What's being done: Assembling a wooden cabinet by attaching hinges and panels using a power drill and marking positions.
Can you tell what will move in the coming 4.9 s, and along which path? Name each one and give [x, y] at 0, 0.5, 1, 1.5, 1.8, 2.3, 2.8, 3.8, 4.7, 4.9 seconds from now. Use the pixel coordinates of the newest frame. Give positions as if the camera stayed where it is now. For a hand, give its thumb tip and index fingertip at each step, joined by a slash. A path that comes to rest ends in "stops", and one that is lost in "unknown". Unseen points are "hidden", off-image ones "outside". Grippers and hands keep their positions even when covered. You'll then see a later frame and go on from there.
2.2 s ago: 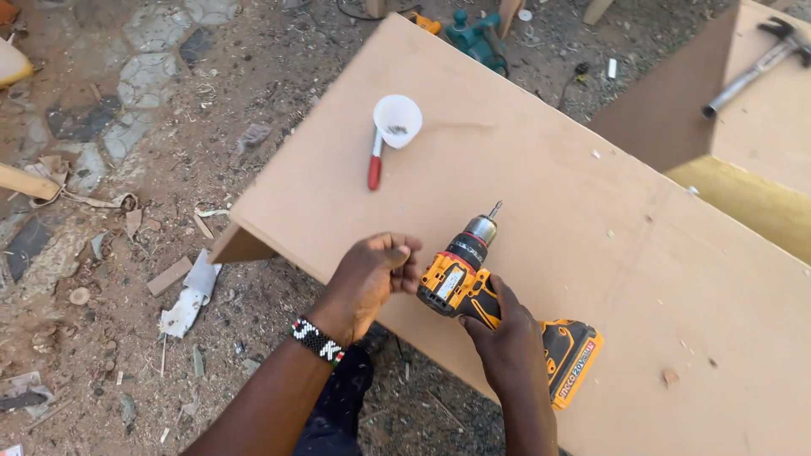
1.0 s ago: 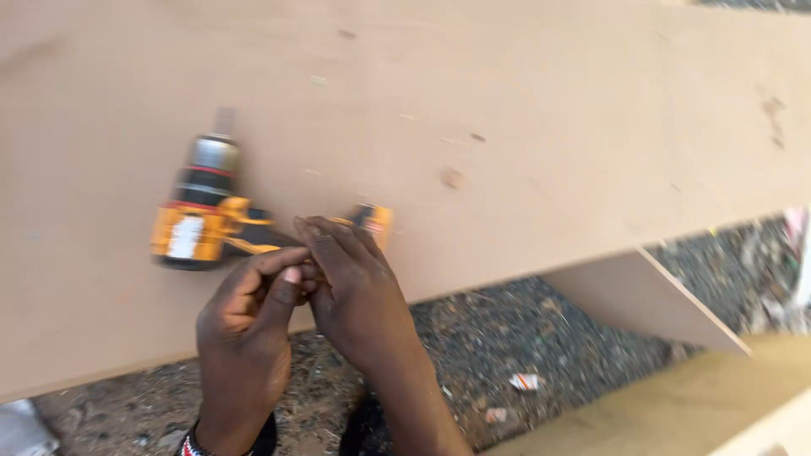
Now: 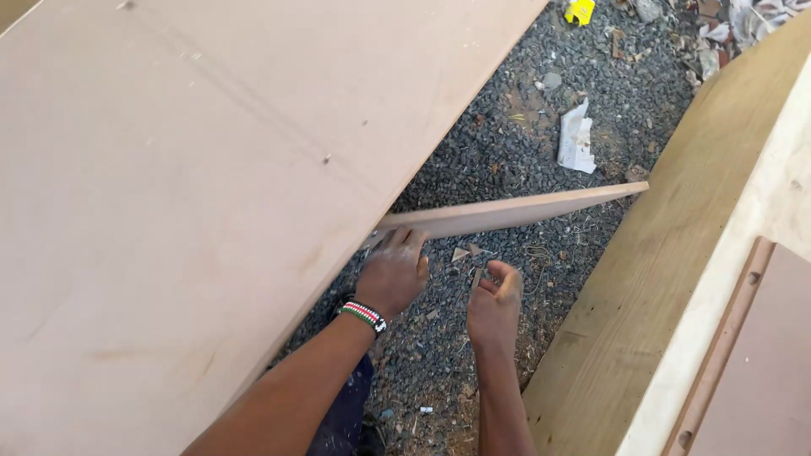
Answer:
orange and black cordless drill: outside outside outside outside outside outside outside [366, 395] [290, 328] [259, 337]
wooden cabinet door panel: [507, 213] [507, 258] [537, 221] [434, 190] [468, 172] [466, 157] [432, 204] stops
metal cabinet hinge: hidden hidden hidden [218, 297] [217, 258] [144, 337] stops
metal cabinet hinge: hidden hidden hidden [384, 412] [364, 383] [355, 404] stops
left hand: [422, 256]/[424, 235] [430, 295]/[428, 286] [474, 237]/[456, 245] [287, 109]/[190, 126] [303, 58]/[221, 43] [22, 380]/[19, 344] outside [180, 400]/[153, 387] [207, 225]/[186, 208] [204, 224]/[182, 212]
right hand: [480, 288]/[486, 264] [489, 268]/[493, 280] [535, 196]/[537, 198] outside/[384, 11] outside outside [281, 451]/[277, 430] [344, 383]/[328, 347] [352, 282]/[344, 263] [347, 261]/[354, 240]

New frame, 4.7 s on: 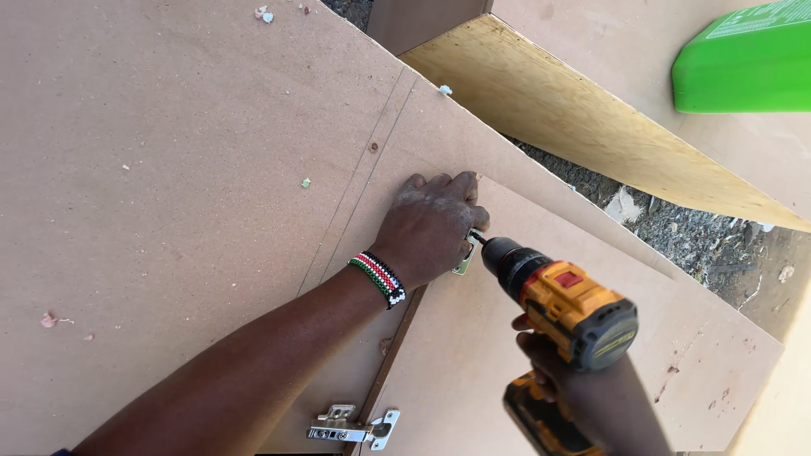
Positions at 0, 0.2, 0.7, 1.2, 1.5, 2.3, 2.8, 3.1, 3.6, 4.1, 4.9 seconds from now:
orange and black cordless drill: [564, 329] [584, 320] [584, 330] [578, 355] [570, 375] [562, 377] [561, 361] [567, 352] [571, 360] [577, 367] outside
left hand: [463, 245]/[479, 233] [464, 243]/[478, 233] [470, 243]/[477, 237] [476, 232]/[475, 239] [465, 228]/[473, 228] [486, 219]/[489, 219] [416, 254]/[434, 266] [454, 291]/[470, 256] [466, 281]/[468, 260] [468, 278]/[468, 266] [471, 264]/[462, 254]
right hand: [524, 341]/[524, 329] [544, 330]/[555, 325] [542, 343]/[543, 325] [531, 359]/[529, 337] [525, 378]/[518, 358] [519, 381]/[510, 364] [523, 373]/[517, 360] [536, 367]/[537, 344] [532, 362]/[537, 353] [535, 368]/[536, 354] outside/[489, 444]

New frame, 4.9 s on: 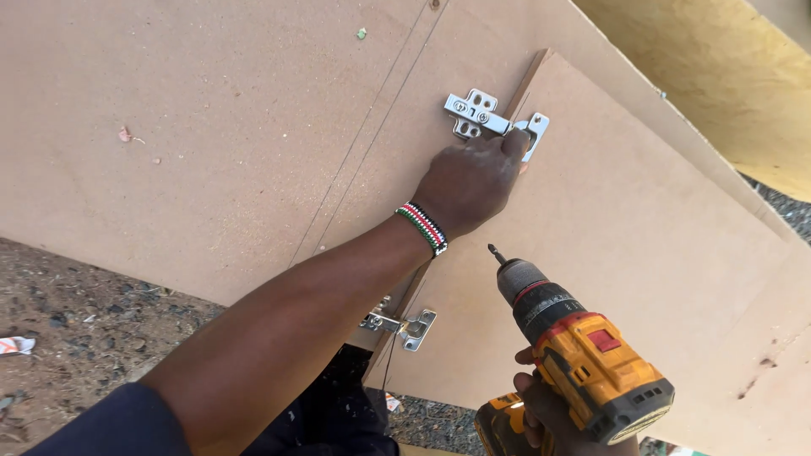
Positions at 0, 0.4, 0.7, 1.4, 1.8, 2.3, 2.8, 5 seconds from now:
orange and black cordless drill: [583, 374] [514, 414] [493, 423] [462, 436] [484, 422] [489, 420] [497, 433] hidden
left hand: [523, 158]/[514, 143] [513, 172]/[500, 183] [427, 232]/[431, 252] [411, 317]/[431, 305] [417, 313]/[430, 310] [420, 312]/[434, 312] [429, 311]/[429, 316] [404, 326]/[417, 335]
right hand: [519, 373]/[524, 359] [471, 425]/[501, 378] [451, 432]/[458, 415] [439, 425]/[446, 414] [471, 427]/[480, 395] [471, 424]/[481, 410] [469, 428]/[474, 420] unknown

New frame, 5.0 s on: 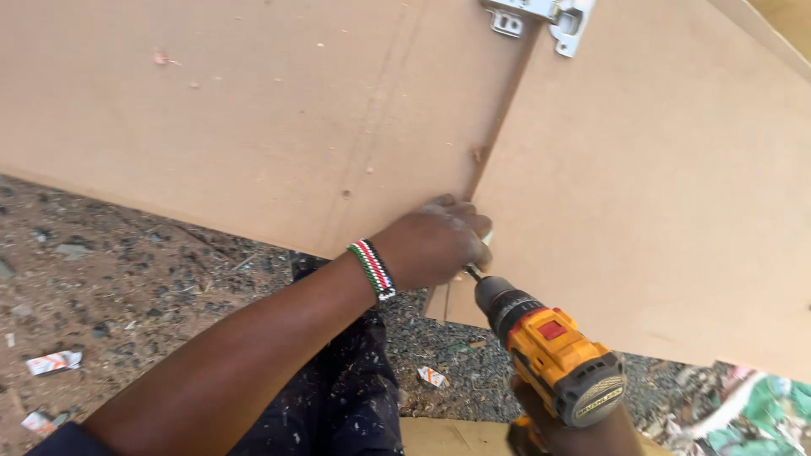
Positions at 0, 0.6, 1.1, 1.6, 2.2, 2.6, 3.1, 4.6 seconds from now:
orange and black cordless drill: hidden [543, 376] [541, 383] [576, 364] [583, 212] [689, 225] stops
silver marker with red end: hidden hidden hidden hidden outside outside hidden [503, 212]
red marker cap: hidden hidden hidden hidden outside outside hidden [438, 157]
left hand: [462, 263]/[478, 269] [460, 265]/[476, 275] [469, 272]/[474, 276] [489, 207]/[479, 217] [379, 148]/[393, 137] outside outside [453, 144]/[465, 158]

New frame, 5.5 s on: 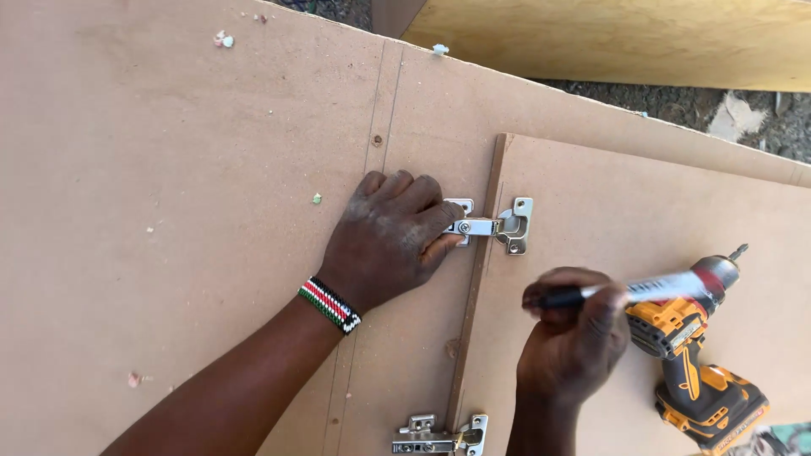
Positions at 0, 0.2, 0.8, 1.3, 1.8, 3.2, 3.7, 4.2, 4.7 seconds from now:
silver marker with red end: [621, 293] [563, 303] [527, 280] [538, 281] [544, 278] outside outside outside outside
left hand: [466, 234]/[459, 210] [465, 232]/[454, 214] [456, 219]/[449, 216] [456, 214]/[448, 217] [458, 213]/[449, 212] [441, 453]/[428, 423] [438, 445]/[420, 426] [431, 442]/[420, 425] [431, 441]/[416, 424]
right hand: [606, 290]/[549, 282] [524, 265]/[537, 246] [491, 247]/[507, 245] [499, 248]/[510, 248] [504, 244]/[514, 244] [454, 439]/[483, 436] outside/[473, 450] [453, 455]/[463, 450] outside

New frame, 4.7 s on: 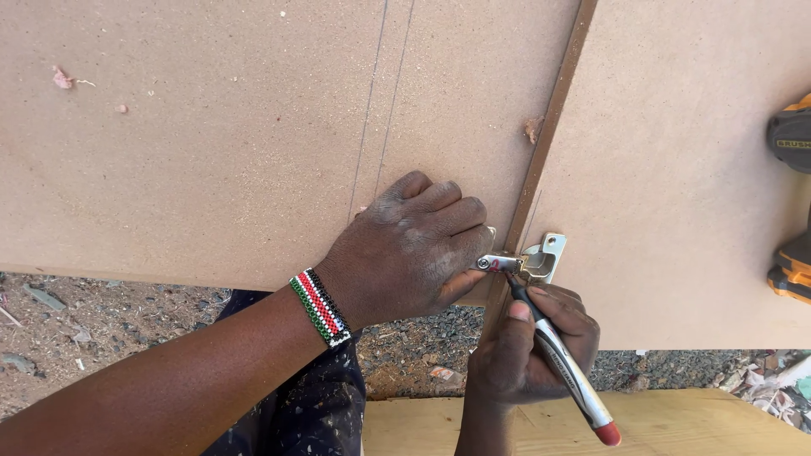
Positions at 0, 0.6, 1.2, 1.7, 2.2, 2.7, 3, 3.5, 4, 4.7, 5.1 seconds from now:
metal cabinet hinge: [513, 262] [513, 262] [513, 262] [522, 248] outside outside outside outside outside outside hidden
silver marker with red end: [564, 358] [559, 351] [585, 365] [582, 394] [572, 93] outside outside outside outside [769, 174] outside
red marker cap: hidden hidden hidden hidden [343, 21] [335, 14] outside outside outside hidden hidden
left hand: [486, 273]/[469, 249] [491, 272]/[477, 246] [492, 277]/[479, 250] [503, 256]/[507, 221] outside outside outside outside unknown
right hand: [522, 302]/[534, 300] [525, 297]/[538, 295] [583, 321]/[600, 290] [583, 341]/[604, 318] [566, 13]/outside outside outside outside outside [723, 123]/[730, 85] outside

